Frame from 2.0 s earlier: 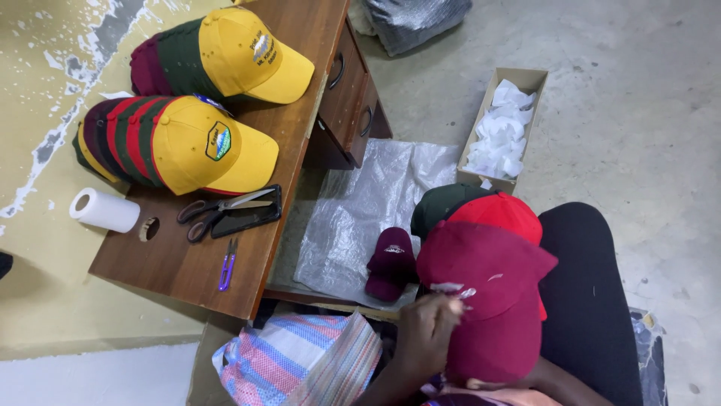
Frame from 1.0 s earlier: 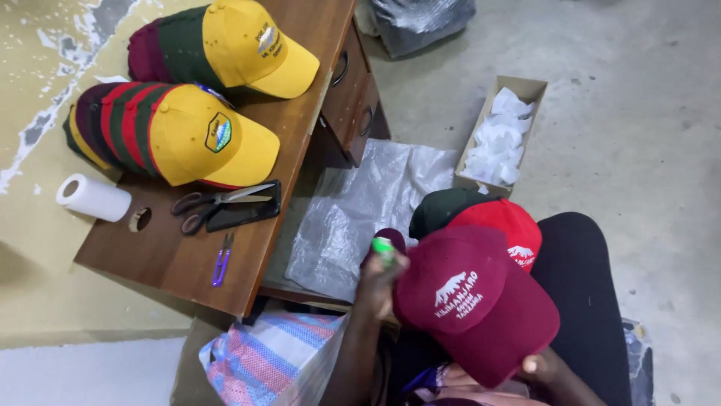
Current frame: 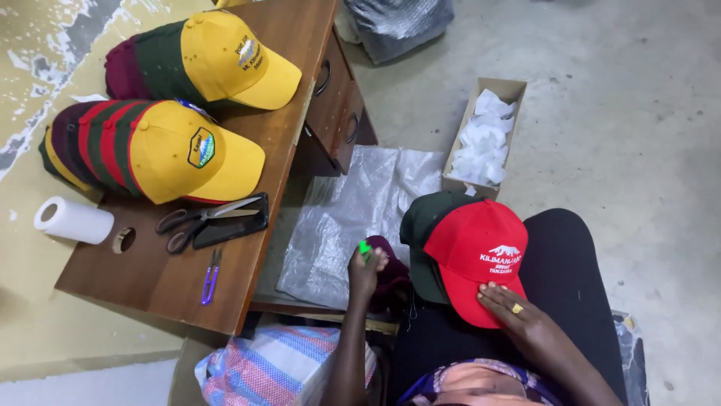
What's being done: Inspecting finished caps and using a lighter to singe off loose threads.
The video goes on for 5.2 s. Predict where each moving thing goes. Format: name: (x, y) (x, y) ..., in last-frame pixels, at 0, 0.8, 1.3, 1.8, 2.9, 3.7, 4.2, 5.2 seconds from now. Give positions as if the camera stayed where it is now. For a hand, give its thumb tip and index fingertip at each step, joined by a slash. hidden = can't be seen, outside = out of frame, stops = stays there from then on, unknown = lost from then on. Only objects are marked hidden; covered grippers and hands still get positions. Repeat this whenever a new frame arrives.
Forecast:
maroon Kilimanjaro cap: (389, 276) (413, 285) stops
red Kilimanjaro cap: (478, 259) (464, 285) (463, 287) (459, 289) (467, 286) (463, 304) (452, 278) (463, 278)
green lighter: (365, 248) (351, 249) (339, 250) (218, 272) (222, 281) stops
purple thread snips: (211, 279) (211, 279) (211, 279) hidden (184, 279) hidden hidden (374, 272)
dark green cap: (426, 235) (421, 321) (406, 302) stops
left hand: (378, 249)/(375, 245) (426, 232)/(423, 243) (341, 256)/(331, 237) (227, 278)/(213, 264) (190, 286)/(191, 285) (406, 251)/(414, 241) (382, 264)/(375, 245) (387, 259)/(395, 238)
right hand: (502, 320)/(479, 297) (454, 381)/(447, 331) (460, 369)/(448, 329) (469, 364)/(452, 329) (474, 360)/(455, 333) (504, 353)/(499, 324) (519, 300)/(496, 280) (554, 275)/(492, 256)

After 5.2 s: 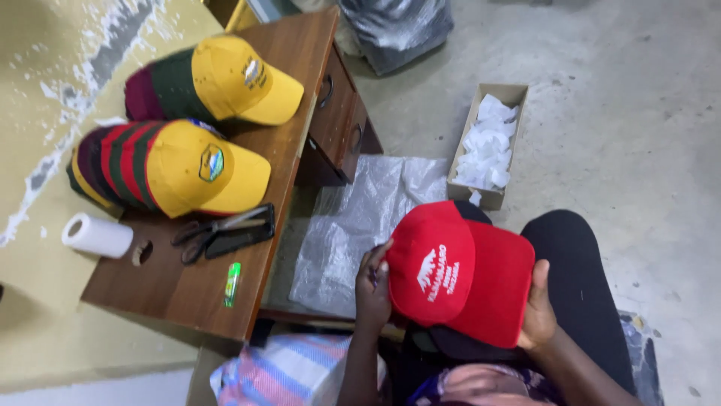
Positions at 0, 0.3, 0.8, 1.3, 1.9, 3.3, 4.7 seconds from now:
red Kilimanjaro cap: (457, 276) (459, 277) (457, 255) (448, 252) (463, 285) stops
purple thread snips: (373, 274) hidden hidden hidden hidden (431, 308) (440, 303)
left hand: (386, 261)/(393, 242) (393, 266)/(405, 243) (454, 306)/(450, 276) (434, 319)/(435, 287) (468, 309)/(473, 289) (449, 315)/(438, 291) (450, 308)/(439, 289)
right hand: (546, 270)/(485, 254) (531, 270)/(468, 266) (457, 304)/(441, 284) (492, 280)/(464, 268) (524, 276)/(481, 271) (498, 306)/(464, 276) (505, 305)/(474, 278)

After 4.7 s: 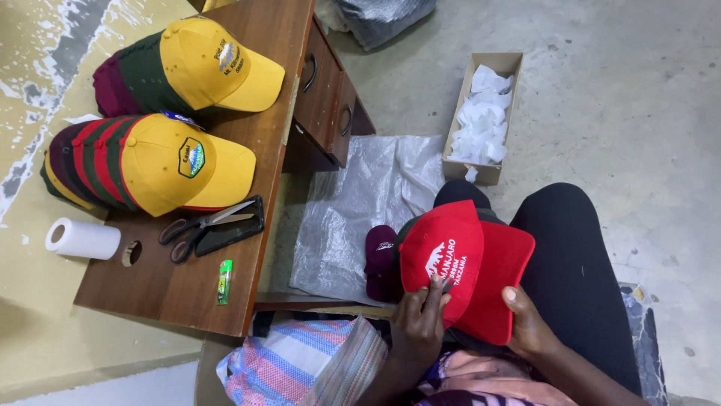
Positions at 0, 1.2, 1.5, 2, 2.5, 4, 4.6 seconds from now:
right hand: (505, 289)/(472, 261) (505, 287)/(468, 254) (503, 288)/(468, 255) (503, 289)/(468, 256) (507, 291)/(469, 255) (507, 292)/(471, 260) (515, 322)/(485, 274)

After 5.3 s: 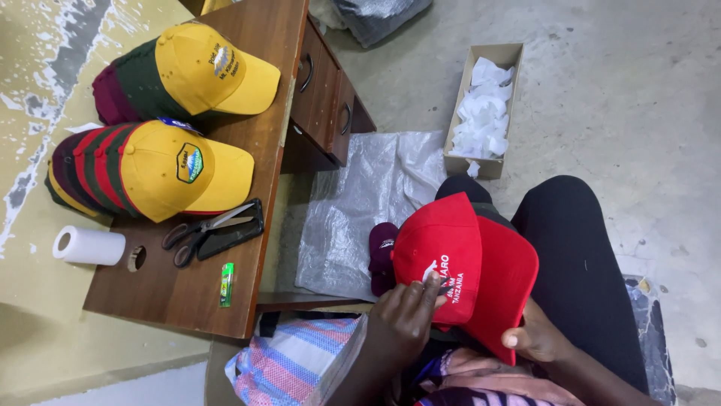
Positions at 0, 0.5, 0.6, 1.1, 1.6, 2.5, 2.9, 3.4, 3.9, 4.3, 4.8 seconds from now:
red Kilimanjaro cap: (464, 268) (463, 272) (465, 273) (462, 271) (485, 278) (467, 286) stops
left hand: (444, 296)/(437, 275) (429, 292)/(422, 271) (429, 291)/(421, 270) (426, 290)/(425, 270) (454, 300)/(446, 276) (439, 307)/(439, 282) (437, 305)/(438, 282) (439, 297)/(439, 282) (439, 295)/(439, 283) (437, 308)/(436, 290) (434, 308)/(436, 294)
right hand: (501, 337)/(471, 275) (500, 360)/(477, 309) (500, 358)/(477, 306) (506, 340)/(474, 290) (533, 252)/(486, 252) (515, 310)/(473, 273) (512, 313)/(471, 280) (508, 318)/(469, 279) (516, 319)/(481, 276) (514, 314)/(471, 280) (512, 316)/(479, 280)

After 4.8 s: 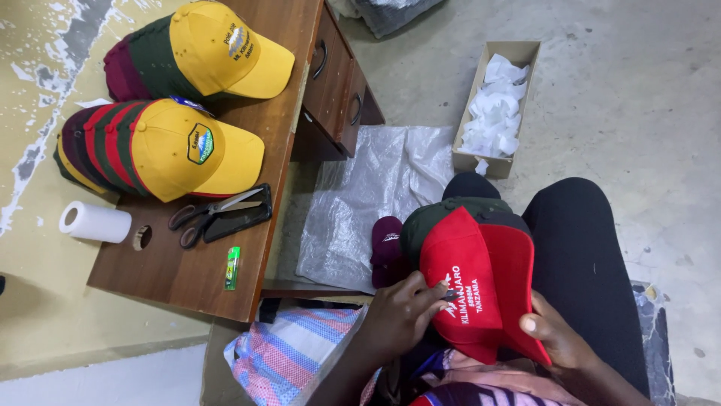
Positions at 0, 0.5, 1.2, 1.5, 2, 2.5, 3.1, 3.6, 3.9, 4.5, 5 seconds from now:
left hand: (442, 304)/(445, 290) (447, 305)/(448, 290) (444, 301)/(443, 277) (444, 299)/(445, 275) (448, 297)/(447, 275) (441, 290)/(445, 270) (445, 293)/(446, 275) (441, 293)/(442, 270) (441, 295)/(444, 271) (441, 289)/(445, 267) (439, 286)/(445, 269)
right hand: (523, 315)/(488, 279) (521, 320)/(482, 279) (532, 335)/(488, 289) (529, 333)/(489, 290) (524, 330)/(488, 281) (526, 333)/(485, 290) (528, 338)/(482, 293) (535, 353)/(491, 312) (537, 356)/(490, 316) (539, 360)/(494, 329) (536, 364)/(498, 333)

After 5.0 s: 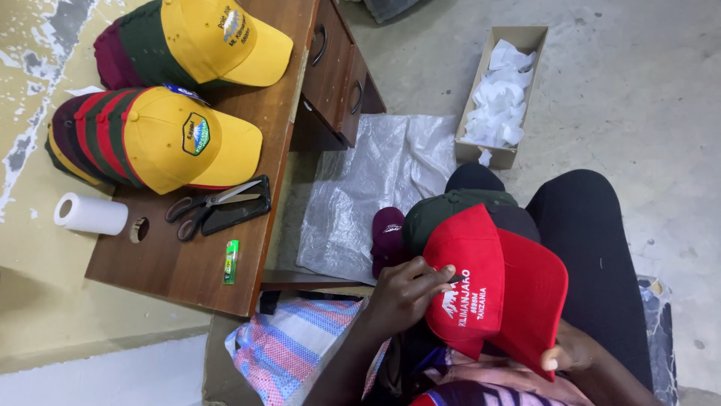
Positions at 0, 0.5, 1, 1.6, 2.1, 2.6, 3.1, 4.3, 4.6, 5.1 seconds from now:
purple thread snips: (451, 280) (449, 281) (443, 282) (474, 307) (473, 306) (471, 303) (470, 296) (456, 308) (453, 316) (457, 315)
left hand: (445, 284)/(451, 267) (446, 289)/(450, 266) (448, 288)/(447, 266) (479, 313)/(468, 291) (471, 312)/(470, 289) (471, 308)/(470, 288) (470, 302)/(471, 286) (459, 315)/(451, 294) stops
right hand: (543, 363)/(503, 331) (539, 362)/(513, 343) (538, 331)/(494, 293) (530, 303)/(485, 275) (530, 303)/(488, 272) (528, 303)/(489, 271) (533, 302)/(487, 272) (541, 298)/(494, 277) (539, 288)/(490, 274) (541, 283)/(493, 268)

